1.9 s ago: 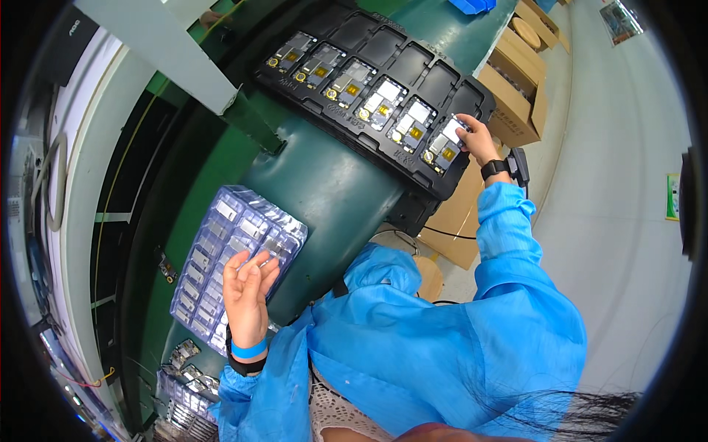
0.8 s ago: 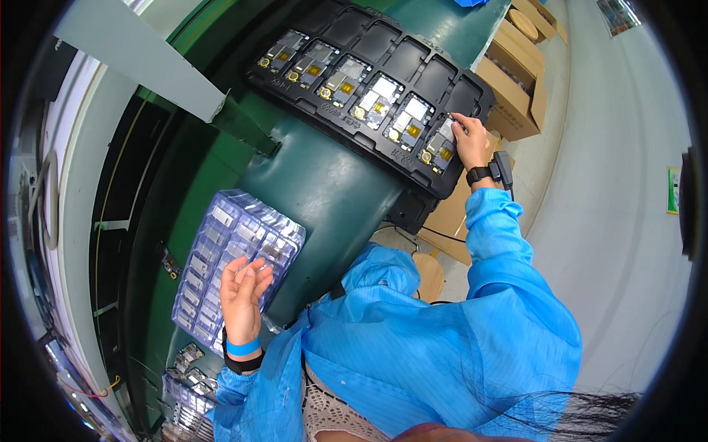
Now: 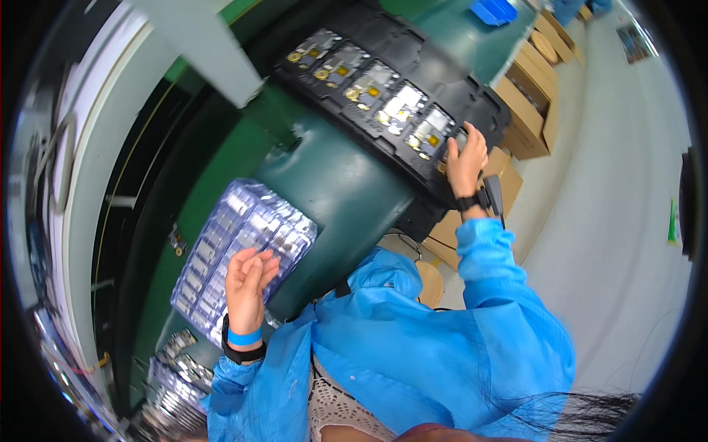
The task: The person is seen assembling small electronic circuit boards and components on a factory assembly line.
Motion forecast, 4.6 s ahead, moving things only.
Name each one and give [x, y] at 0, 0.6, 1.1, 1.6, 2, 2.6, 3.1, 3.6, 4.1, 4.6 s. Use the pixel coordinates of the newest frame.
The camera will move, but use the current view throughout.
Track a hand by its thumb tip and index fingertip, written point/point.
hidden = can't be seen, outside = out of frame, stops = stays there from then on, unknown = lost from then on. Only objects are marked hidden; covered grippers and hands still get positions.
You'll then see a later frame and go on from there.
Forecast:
circuit board with yellow ring: [177, 240] [177, 240] [203, 231] [169, 286] [187, 327] [205, 329] [207, 329] [213, 329] stops
small metal shield cover: hidden hidden hidden hidden hidden [190, 315] [208, 325] [215, 325] [215, 323] [215, 330]
left hand: [256, 263]/[256, 253] [254, 290]/[230, 281] [260, 285]/[234, 275] [182, 310]/[173, 299] [190, 350]/[171, 339] [209, 346]/[190, 332] [213, 345]/[192, 325] unknown
right hand: [453, 144]/[468, 128] [178, 211]/[173, 198] [191, 213]/[186, 204] [171, 262]/[168, 251] [219, 245]/[212, 241] [198, 318]/[195, 312] [211, 318]/[206, 312] [218, 320]/[214, 312] [217, 317]/[213, 309] [219, 323]/[214, 314]

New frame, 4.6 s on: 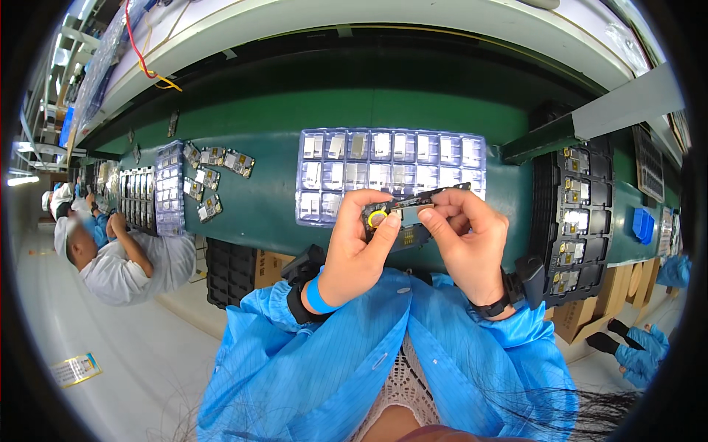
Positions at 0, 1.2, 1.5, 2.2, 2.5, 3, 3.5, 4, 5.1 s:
circuit board with yellow ring: [416, 214] [417, 203] [416, 196] [420, 197] [422, 202] [423, 203] [423, 202] [428, 209] [436, 220]
small metal shield cover: [414, 214] [413, 200] [411, 195] [417, 198] [420, 205] [419, 206] [420, 205] [423, 211] [433, 211]
left hand: [397, 224]/[388, 199] [392, 215]/[381, 193] [392, 212]/[379, 192] [404, 220]/[387, 202] [403, 222]/[389, 202] [401, 218]/[389, 199] [404, 222]/[391, 201] [407, 224]/[395, 204] [417, 209]/[412, 199]
right hand: [429, 215]/[437, 205] [434, 218]/[445, 202] [428, 223]/[433, 196] [429, 222]/[437, 197] [429, 216]/[443, 199] [433, 210]/[447, 202] [436, 211]/[448, 202] [438, 212]/[449, 207] [451, 213]/[462, 192]

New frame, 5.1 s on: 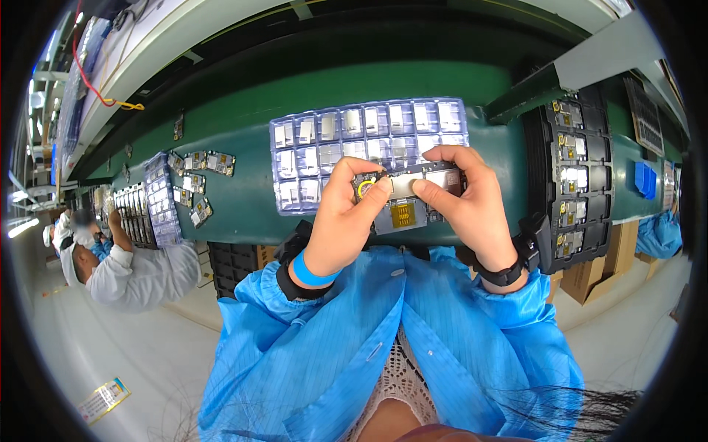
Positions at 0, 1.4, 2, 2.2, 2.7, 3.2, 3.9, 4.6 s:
circuit board with yellow ring: [407, 196] [588, 244] [577, 235] hidden hidden hidden hidden hidden
small metal shield cover: [406, 186] [595, 240] hidden hidden hidden hidden hidden hidden
left hand: [387, 186]/[381, 176] [456, 163]/[454, 155] [442, 162]/[441, 155] [436, 163]/[435, 154] [379, 159]/[379, 154] [365, 154]/[364, 149] [328, 154]/[331, 151] [235, 169]/[234, 186]
right hand: [425, 186]/[436, 161] [610, 248]/[614, 243] [593, 237]/[601, 231] [587, 246]/[594, 237] [606, 219]/[609, 229] [598, 228]/[604, 232] [601, 221]/[606, 228] [620, 211]/[629, 210]

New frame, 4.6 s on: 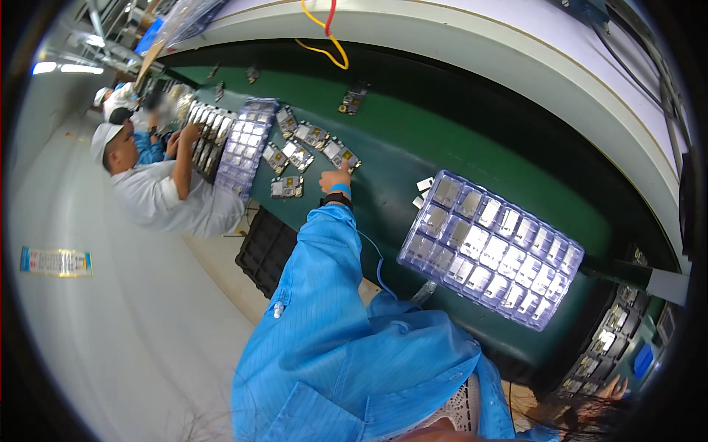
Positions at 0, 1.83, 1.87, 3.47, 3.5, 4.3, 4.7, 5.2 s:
circuit board with yellow ring: [341, 156] [506, 293] [508, 295] [527, 302] [527, 302] [528, 303] [531, 298] [534, 299]
small metal shield cover: hidden [523, 295] [525, 296] [533, 300] [533, 299] [535, 301] [537, 303] [540, 305]
left hand: [347, 165]/[335, 179] [495, 300]/[508, 269] [497, 303]/[511, 273] [522, 313]/[534, 283] [522, 313]/[534, 283] [523, 314]/[536, 285] [524, 311]/[532, 286] [528, 306]/[531, 289]
right hand: [617, 384]/[622, 386] [539, 303]/[546, 290] [538, 304]/[545, 293] [546, 305]/[549, 300] [546, 305]/[548, 300] [547, 305]/[549, 300] [544, 309]/[550, 303] [545, 310]/[562, 308]

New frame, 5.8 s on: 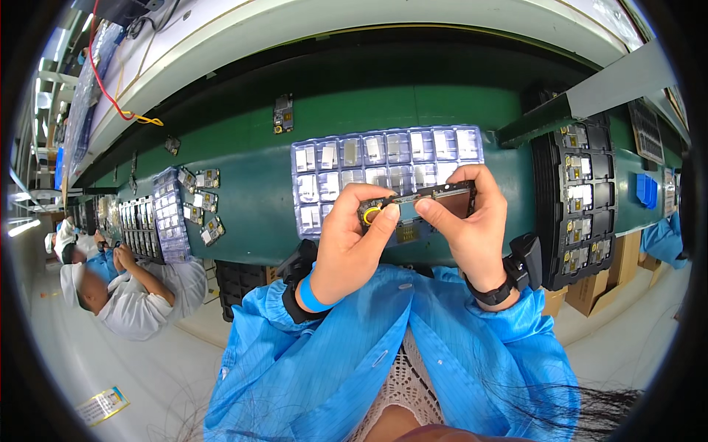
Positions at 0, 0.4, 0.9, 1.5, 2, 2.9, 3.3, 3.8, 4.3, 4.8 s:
circuit board with yellow ring: [416, 211] [436, 210] [502, 210] [596, 221] [592, 223] hidden hidden [602, 224] stops
circuit board with yellow ring: [283, 114] [283, 114] [283, 114] [283, 114] [283, 114] [283, 114] [329, 108] [263, 107] [260, 173] [362, 209]
small metal shield cover: [412, 209] [432, 204] [496, 204] [596, 218] [594, 219] hidden hidden hidden hidden hidden
small metal shield cover: hidden hidden hidden hidden hidden hidden hidden hidden [408, 139] [408, 196]
left hand: [396, 215]/[391, 200] [416, 210]/[411, 190] [477, 212]/[476, 189] [358, 132]/[353, 124] [305, 128]/[305, 123] [318, 125]/[303, 131] [341, 125]/[318, 124] [259, 120]/[258, 118] [314, 203]/[301, 166] [393, 229]/[386, 184]
right hand: [423, 205]/[450, 187] [448, 206]/[468, 189] [517, 211]/[532, 193] [608, 229]/[612, 225] [600, 224]/[608, 222] [565, 200]/[577, 188] [537, 206]/[544, 192] [359, 160]/[360, 147] [420, 143]/[420, 135] [425, 194]/[427, 186]

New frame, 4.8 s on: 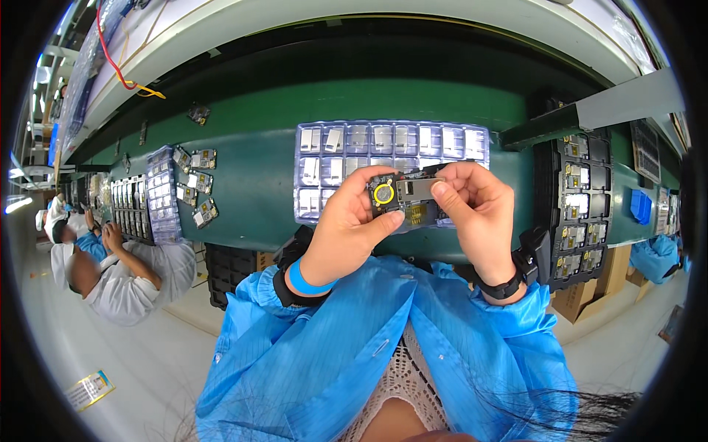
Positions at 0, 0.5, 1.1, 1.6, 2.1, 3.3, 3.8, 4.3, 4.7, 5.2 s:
circuit board with yellow ring: [412, 196] [437, 198] [438, 194] [467, 184] [505, 181] [504, 193] [510, 211] [520, 206] [558, 205] [619, 213]
small metal shield cover: [419, 189] [429, 192] [431, 191] [433, 192] [440, 186] [436, 185] [439, 197] [446, 195] [470, 193] [510, 188]
left hand: [403, 221]/[397, 175] [417, 222]/[412, 176] [419, 221]/[414, 176] [418, 198]/[411, 180] [420, 197]/[412, 178] [418, 198]/[410, 179] [424, 201]/[418, 180] [433, 197]/[427, 181] [460, 194]/[455, 180] [495, 193]/[492, 175]
right hand: [437, 188]/[438, 180] [447, 191]/[448, 185] [450, 189]/[450, 183] [448, 193]/[455, 187] [447, 196]/[472, 173] [457, 192]/[469, 191] [455, 193]/[473, 175] [464, 192]/[480, 180] [487, 199]/[495, 186] [529, 203]/[538, 186]

